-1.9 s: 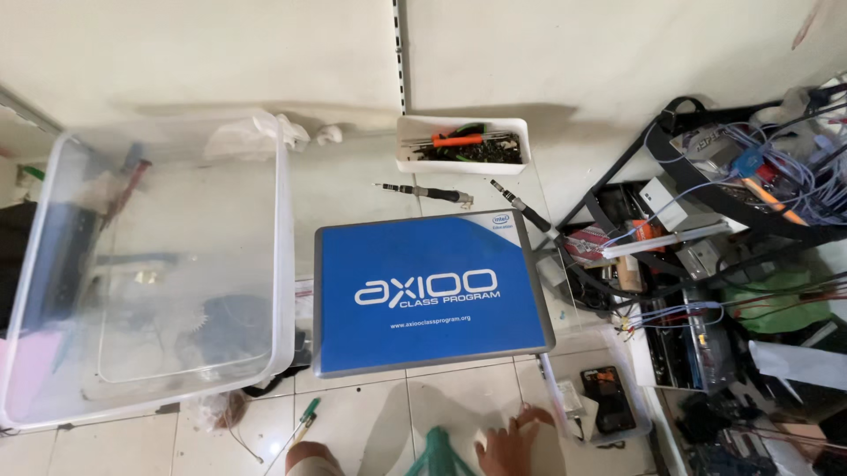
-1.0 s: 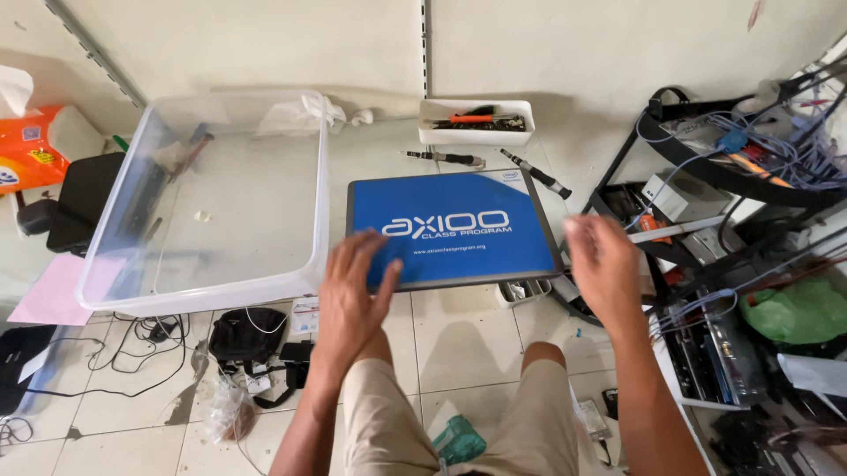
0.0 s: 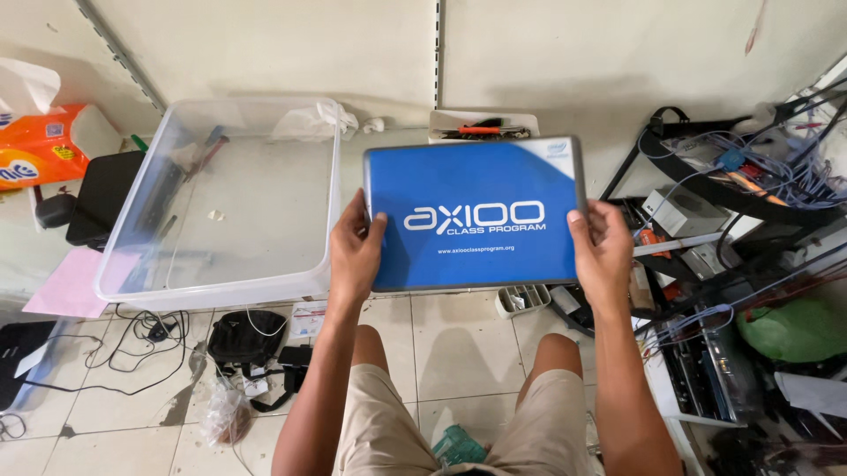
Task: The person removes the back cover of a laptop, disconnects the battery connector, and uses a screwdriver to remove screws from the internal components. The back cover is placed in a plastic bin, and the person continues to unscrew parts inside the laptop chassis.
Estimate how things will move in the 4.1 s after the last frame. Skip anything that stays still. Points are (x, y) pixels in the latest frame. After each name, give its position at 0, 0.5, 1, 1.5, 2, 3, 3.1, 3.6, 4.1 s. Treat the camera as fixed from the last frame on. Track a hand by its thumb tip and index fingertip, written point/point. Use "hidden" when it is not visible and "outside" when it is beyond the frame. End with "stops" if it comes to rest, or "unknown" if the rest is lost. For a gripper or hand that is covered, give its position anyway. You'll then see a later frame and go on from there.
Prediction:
Axioo laptop with blue lid: (474, 216) (479, 216) (465, 248) (464, 240) (459, 235) (450, 246) stops
left hand: (381, 214)/(361, 190) (372, 235)/(357, 209) (357, 319)/(353, 264) (356, 316)/(372, 270) (361, 319)/(370, 267) (417, 307)/(369, 258) stops
right hand: (574, 213)/(582, 204) (570, 226)/(578, 213) (553, 293)/(562, 247) (585, 308)/(553, 244) (558, 303)/(549, 241) (511, 313)/(542, 245) (511, 312)/(540, 245) (516, 309)/(536, 247) (517, 302)/(534, 256)

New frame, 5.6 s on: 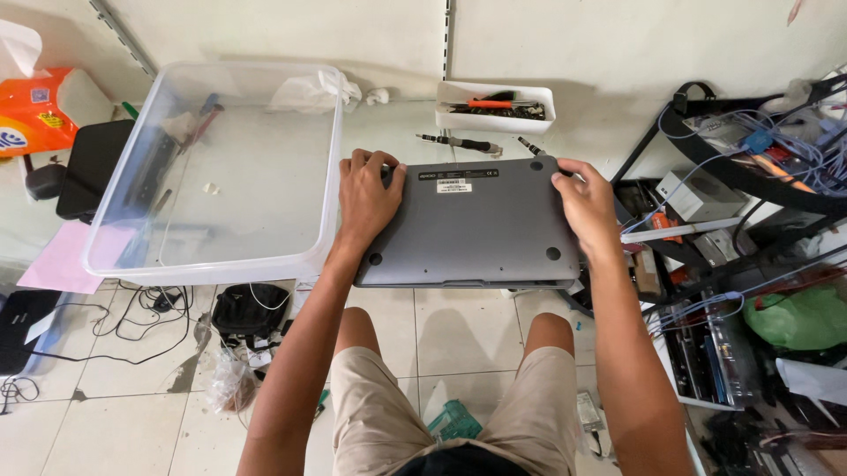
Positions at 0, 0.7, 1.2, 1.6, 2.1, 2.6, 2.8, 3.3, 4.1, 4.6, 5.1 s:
gray laptop back cover: (471, 222) (475, 213) (476, 187) (470, 168) (212, 146) (225, 183) (230, 174) (229, 173) stops
orange-handled pry tool: (490, 103) (490, 103) (490, 103) (490, 103) (490, 103) (490, 103) (490, 103) (490, 103) (478, 104) (477, 67) (554, 111)
left hand: (403, 169)/(394, 169) (413, 280)/(373, 218) (387, 221)/(344, 188) (361, 209)/(314, 162) (163, 220)/(141, 210) (222, 266)/(227, 218) (230, 254)/(235, 205) (234, 255)/(233, 215) (428, 230)/(425, 219) (427, 230)/(425, 215) (453, 216)/(461, 205)
right hand: (558, 179)/(562, 166) (567, 170)/(568, 160) (563, 177)/(561, 152) (555, 157)/(565, 133) (556, 147)/(550, 135) (560, 192)/(552, 188) (553, 194)/(546, 189) (555, 194)/(548, 188) (485, 104)/(471, 107) (474, 67)/(477, 68) (541, 108)/(526, 96)

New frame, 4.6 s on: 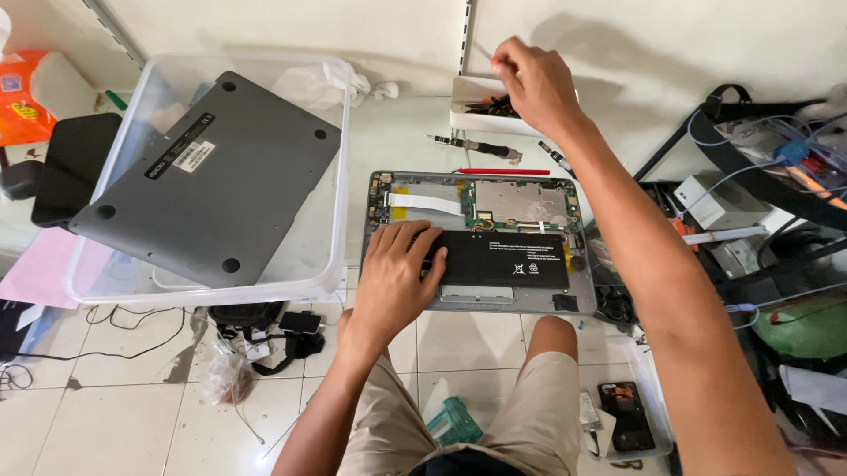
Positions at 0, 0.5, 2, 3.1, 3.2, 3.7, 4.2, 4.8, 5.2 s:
orange-handled pry tool: (500, 63) (592, 123) (558, 194) (539, 180) (540, 179) (541, 184) (541, 181) (539, 181) (551, 176)
left hand: (442, 249)/(439, 232) (469, 231)/(478, 218) (468, 233)/(480, 212) (470, 236)/(479, 218) stops
right hand: (497, 63)/(500, 65) (576, 117)/(560, 104) (511, 201)/(507, 203) (512, 198)/(499, 197) (512, 198)/(499, 196) (513, 201)/(498, 202) (514, 199)/(499, 200) (512, 200)/(499, 201) (523, 193)/(510, 198)

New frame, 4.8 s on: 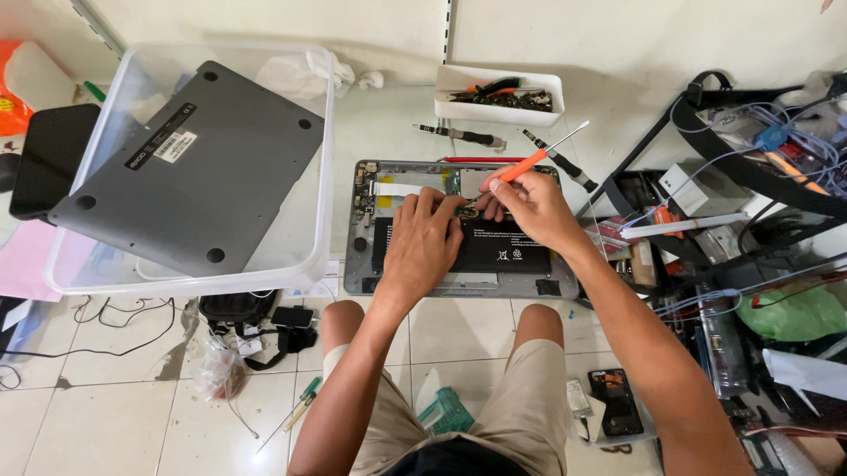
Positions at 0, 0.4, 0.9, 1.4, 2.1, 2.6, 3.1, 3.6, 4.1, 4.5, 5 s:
orange-handled pry tool: (520, 167) (532, 162) (532, 163) (529, 162) (522, 167) (544, 158) (554, 152) (579, 155) (524, 141) (450, 146) (434, 154)
thin red spudger: (483, 160) (483, 160) (483, 160) (483, 160) (483, 160) (483, 160) (483, 160) (483, 160) (483, 160) (453, 156) (488, 150)
left hand: (455, 222)/(463, 205) (456, 222)/(462, 211) (455, 222)/(462, 211) (454, 222)/(462, 211) (455, 223)/(459, 217) (461, 223)/(466, 218) (460, 206)/(461, 211) (427, 199)/(436, 193) (387, 217)/(392, 175) (367, 221)/(338, 163) (372, 224)/(346, 165)
right hand: (495, 186)/(482, 187) (505, 179)/(493, 185) (505, 184)/(493, 187) (503, 182)/(491, 188) (492, 186)/(480, 189) (512, 174)/(498, 179) (522, 169)/(508, 175) (559, 151)/(530, 160) (514, 159)/(512, 157) (463, 157)/(460, 147) (559, 155)/(561, 145)

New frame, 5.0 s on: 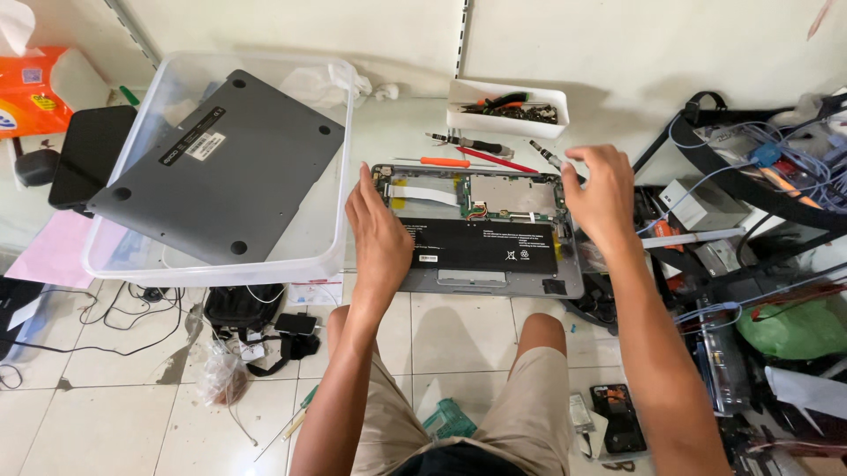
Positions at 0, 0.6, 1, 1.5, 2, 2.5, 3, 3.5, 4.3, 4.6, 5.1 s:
Axioo laptop with blue lid: (474, 230) (474, 230) (472, 231) (470, 235) (477, 286) stops
gray laptop back cover: (225, 165) (225, 165) (225, 165) (225, 165) (225, 165) (225, 165) (209, 157) (392, 143) (401, 169) stops
clear plastic bin: (229, 167) (229, 167) (229, 167) (229, 167) (229, 167) (215, 182) (210, 155) (404, 155) (410, 169) stops
red precision screwdriver: hidden hidden hidden hidden hidden hidden hidden (185, 126) (185, 126) (204, 118) (217, 99)
blue-handled screwdriver: hidden hidden hidden hidden hidden hidden hidden (186, 106) (186, 106) (199, 99) (205, 65)
left hand: (387, 226)/(365, 169) (389, 220)/(371, 168) (390, 224)/(374, 173) (389, 223)/(375, 175) (407, 233)/(400, 199) (319, 262)/(323, 246) (339, 248)/(316, 267) (484, 287)/(471, 269) (204, 175)/(187, 161) (191, 169)/(188, 156) (201, 151)/(208, 147)
right hand: (564, 166)/(566, 156) (576, 181)/(579, 172) (555, 178)/(564, 182) (558, 191)/(566, 199) (478, 188)/(491, 181) (307, 194)/(337, 206) (333, 174)/(351, 165) (515, 185)/(521, 177) (355, 143)/(399, 122) (265, 152)/(287, 127) (281, 127)/(295, 118)

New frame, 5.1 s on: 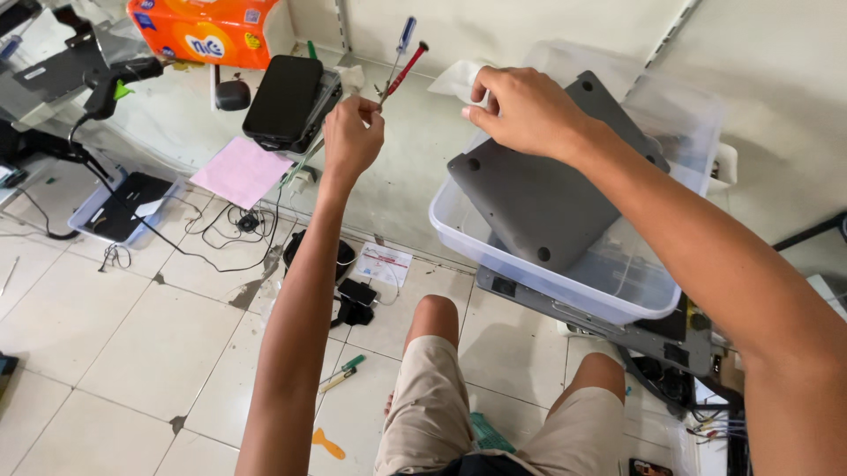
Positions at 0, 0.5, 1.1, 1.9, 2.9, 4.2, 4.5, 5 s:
gray laptop back cover: (556, 185) (556, 185) (556, 185) (556, 185) (556, 185) (526, 168) (403, 133) (395, 140)
clear plastic bin: (582, 185) (582, 185) (582, 185) (582, 185) (582, 185) (536, 176) (413, 141) (402, 147)
red precision screwdriver: (404, 71) (551, 52) (622, 95) (656, 126) (609, 216) (595, 253) (482, 210) (460, 209)
blue-handled screwdriver: (404, 38) (578, 15) (664, 50) (684, 79) (617, 39) (683, 189) (544, 149) (580, 181)
left hand: (373, 115)/(378, 113) (515, 131)/(524, 130) (583, 163)/(579, 163) (585, 183)/(586, 182) (570, 145)/(583, 148) (525, 287)/(502, 266) (419, 257)/(395, 246) (395, 245)/(369, 227)
right hand: (470, 112)/(481, 107) (541, 104)/(516, 91) (600, 153)/(608, 172) (627, 165)/(621, 176) (609, 254)/(606, 260) (649, 212)/(666, 203) (524, 166)/(534, 155) (550, 173)/(566, 165)

